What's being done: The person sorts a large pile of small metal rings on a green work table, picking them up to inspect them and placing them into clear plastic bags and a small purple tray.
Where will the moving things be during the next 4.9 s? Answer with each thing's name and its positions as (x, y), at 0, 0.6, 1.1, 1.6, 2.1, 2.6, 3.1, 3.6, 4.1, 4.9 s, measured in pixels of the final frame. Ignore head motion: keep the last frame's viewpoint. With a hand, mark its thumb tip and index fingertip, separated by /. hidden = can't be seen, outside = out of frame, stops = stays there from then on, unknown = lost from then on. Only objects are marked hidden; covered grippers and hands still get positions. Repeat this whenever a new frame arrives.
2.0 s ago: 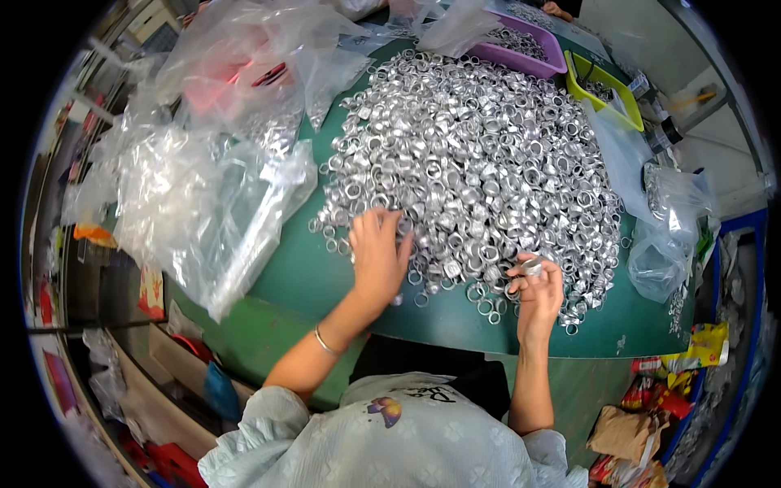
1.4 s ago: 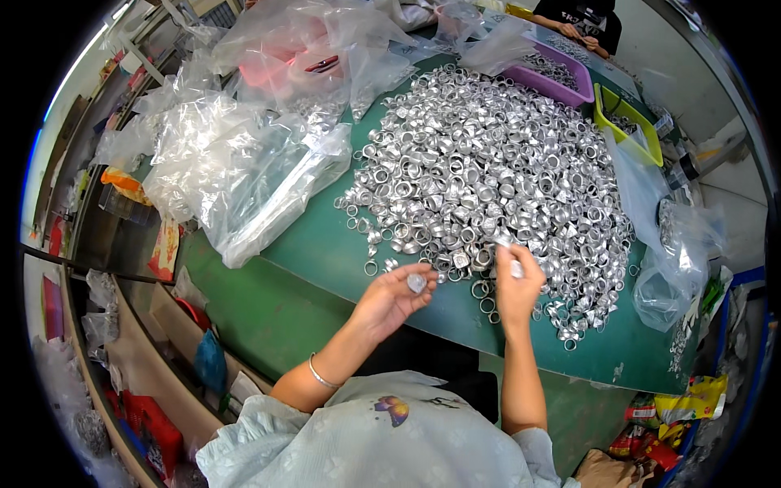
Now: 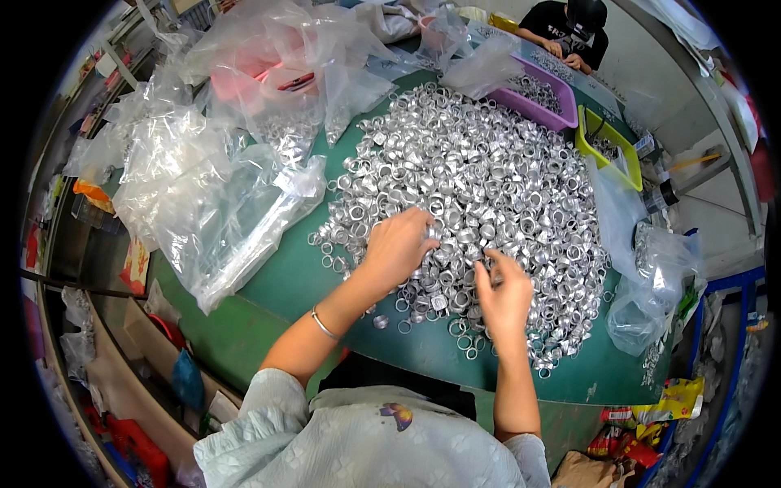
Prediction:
handful of silver rings: hidden (445, 289) (461, 303) (485, 304) (487, 299) (493, 295) (500, 277) (499, 287) (498, 287) (487, 283)
silver ring: hidden hidden hidden hidden hidden (536, 201) (561, 184) (612, 113) (606, 120) hidden
left hand: (435, 244)/(430, 225) (445, 263)/(468, 268) (466, 276)/(485, 274) (480, 273)/(499, 275) (486, 265)/(510, 268) (498, 269)/(512, 264) (500, 248)/(510, 243) (500, 257)/(511, 254) (499, 259)/(511, 252) (484, 248)/(501, 253)
right hand: (483, 263)/(488, 256) (544, 270)/(542, 269) (529, 228)/(529, 224) (498, 283)/(505, 273) (529, 252)/(528, 240) (534, 210)/(543, 199) (563, 180)/(560, 185) (617, 116)/(609, 113) (610, 125)/(601, 121) (490, 277)/(495, 260)

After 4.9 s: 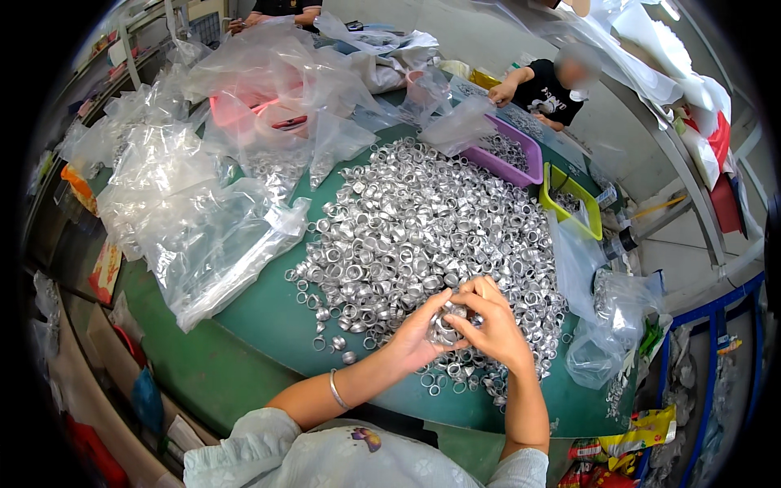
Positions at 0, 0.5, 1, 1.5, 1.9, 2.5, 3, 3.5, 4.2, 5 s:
large clear zip bag: (223, 250) (223, 250) (195, 227) (202, 230) (200, 227) (221, 264) stops
handful of silver rings: (448, 325) (375, 333) (248, 256) (215, 221) hidden hidden hidden hidden hidden hidden
left hand: (445, 293)/(461, 298) (357, 300)/(381, 303) (223, 239)/(240, 230) (189, 199)/(201, 187) (182, 182)/(195, 162) (264, 257)/(260, 238) (366, 302)/(369, 288) (383, 298)/(384, 282) (373, 285)/(370, 272) (374, 290)/(381, 269)
right hand: (450, 319)/(455, 303) (400, 282)/(393, 256) (259, 172)/(257, 153) (258, 176)/(259, 152) (250, 175)/(253, 153) (348, 274)/(351, 232) (424, 309)/(432, 304) (439, 309)/(443, 301) (421, 297)/(432, 291) (447, 288)/(445, 289)

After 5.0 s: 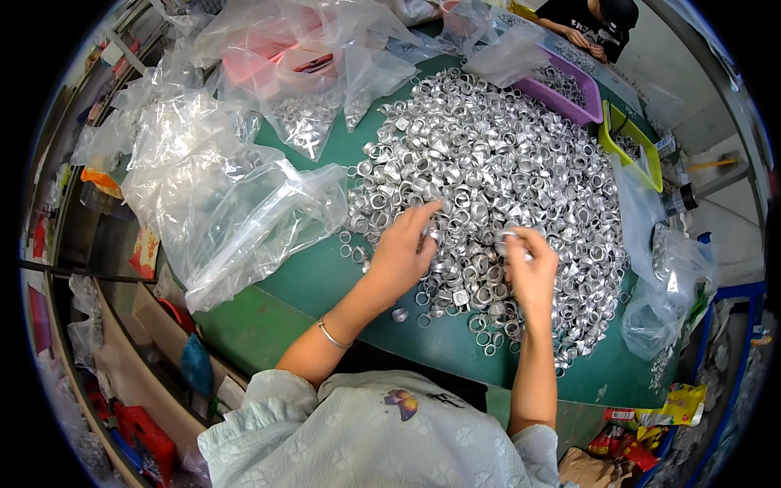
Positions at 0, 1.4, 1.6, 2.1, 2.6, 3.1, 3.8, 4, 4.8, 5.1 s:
handful of silver signet rings: hidden (424, 205) (441, 233) (458, 297) (467, 313) (463, 320) (448, 342) (447, 338) (443, 342) (438, 342)
silver signet ring: hidden hidden hidden hidden hidden hidden hidden (491, 346) (469, 328) (476, 328)
left hand: (428, 239)/(435, 214) (433, 210)/(438, 187) (437, 242)/(452, 209) (443, 286)/(473, 274) (458, 305)/(480, 277) (457, 284)/(488, 279) (445, 302)/(480, 293) (440, 301)/(474, 297) stops
right hand: (509, 236)/(507, 237) (540, 212)/(538, 199) (524, 215)/(524, 209) (536, 276)/(524, 250) (516, 301)/(519, 285) (490, 322)/(486, 306) (450, 348)/(469, 329) (458, 349)/(487, 330) (456, 342)/(475, 315) (466, 338)/(484, 318)

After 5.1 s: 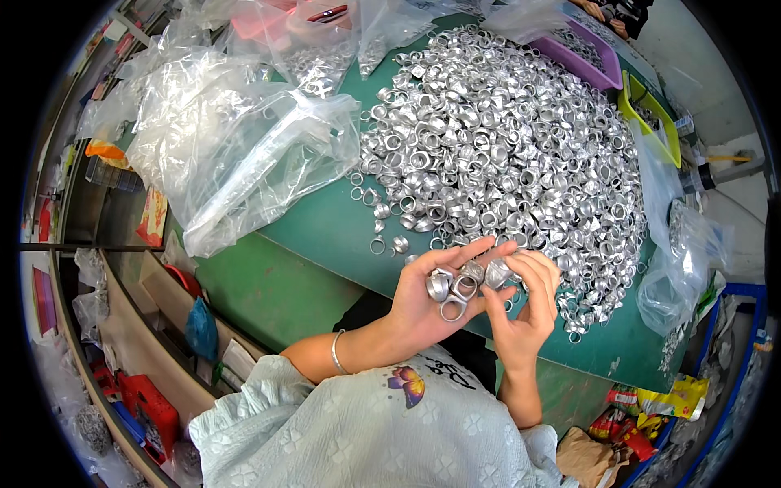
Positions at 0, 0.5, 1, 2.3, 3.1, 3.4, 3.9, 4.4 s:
handful of silver signet rings: (454, 288) (450, 290) (455, 287) (452, 301) (448, 311) (445, 314) (446, 321) (412, 295)
silver signet ring: (495, 274) (497, 289) (489, 287) (498, 303) (493, 309) (490, 312) (489, 318) hidden
left hand: (454, 247)/(496, 238) (449, 252)/(489, 238) (450, 253)/(488, 237) (463, 298)/(485, 239) (462, 313)/(465, 271) (461, 316)/(457, 277) (471, 323)/(473, 292) (416, 286)/(427, 268)
right hand: (484, 286)/(505, 262) (492, 292)/(509, 278) (484, 304)/(502, 274) (479, 319)/(506, 279) (465, 325)/(500, 285) (461, 329)/(500, 289) (463, 329)/(503, 297) (423, 300)/(444, 293)

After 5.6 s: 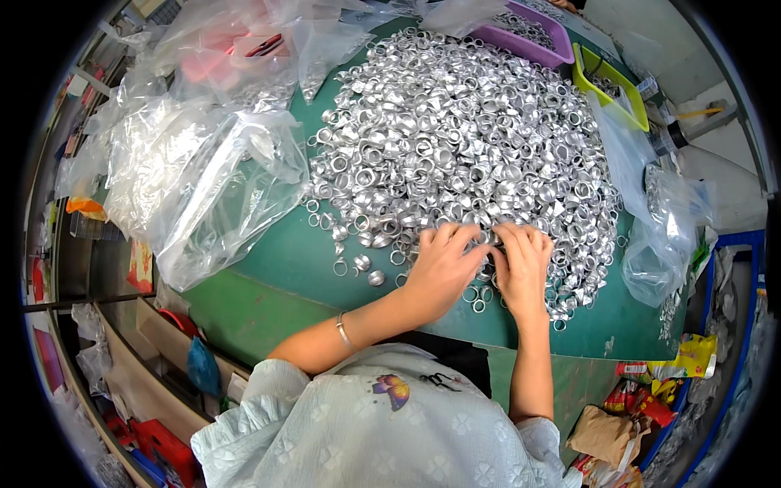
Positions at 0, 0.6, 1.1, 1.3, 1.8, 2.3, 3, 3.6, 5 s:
few square-faced silver rings: hidden (467, 245) (470, 253) (471, 257) (475, 265) (455, 290) (446, 307) (453, 305) (446, 312)
few square-faced silver rings: hidden hidden hidden hidden (507, 283) (499, 304) (488, 315) (503, 308) (486, 329)
left hand: (467, 269)/(480, 252) (462, 251)/(457, 219) (468, 252)/(459, 231) (474, 237)/(465, 227) (460, 258)/(473, 268) (458, 285)/(468, 293) (458, 298)/(470, 298) (445, 299)/(473, 292) (442, 301)/(469, 299)
right hand: (499, 249)/(501, 228) (505, 256)/(520, 236) (525, 271)/(513, 268) (475, 270)/(491, 260) (495, 290)/(504, 264) (479, 305)/(494, 278) (466, 320)/(475, 289) (519, 306)/(496, 291) (464, 325)/(472, 297)

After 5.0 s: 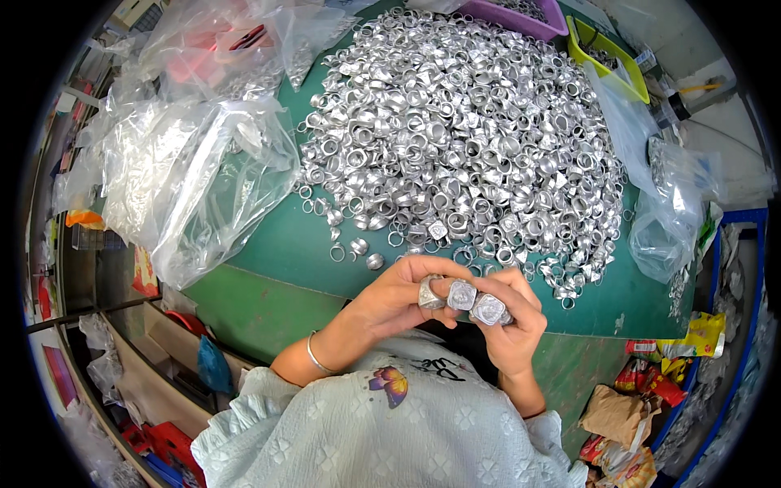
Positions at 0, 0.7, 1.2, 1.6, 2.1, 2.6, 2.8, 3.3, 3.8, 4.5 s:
few square-faced silver rings: (447, 294) (439, 306) (436, 325) (435, 313) (433, 295) (436, 297) (422, 303) (419, 309) (411, 318) (406, 326)
few square-faced silver rings: (491, 310) (482, 309) (481, 328) (483, 311) (480, 290) (482, 299) (492, 305) (480, 297) (467, 308) (458, 312)
left hand: (441, 282)/(471, 279) (450, 306)/(464, 297) (459, 327)/(462, 327) (454, 310)/(458, 300) (448, 284)/(451, 267) (456, 290)/(460, 267) (453, 301)/(461, 288) (453, 308)/(454, 305) (447, 315)/(451, 309) (444, 329)/(438, 322)
right hand: (467, 306)/(473, 276) (477, 306)/(459, 284) (471, 320)/(448, 304) (474, 307)/(446, 289) (469, 286)/(455, 270) (469, 289)/(465, 276) (489, 299)/(480, 287) (480, 291)/(477, 303) (458, 316)/(438, 297) (448, 321)/(442, 312)

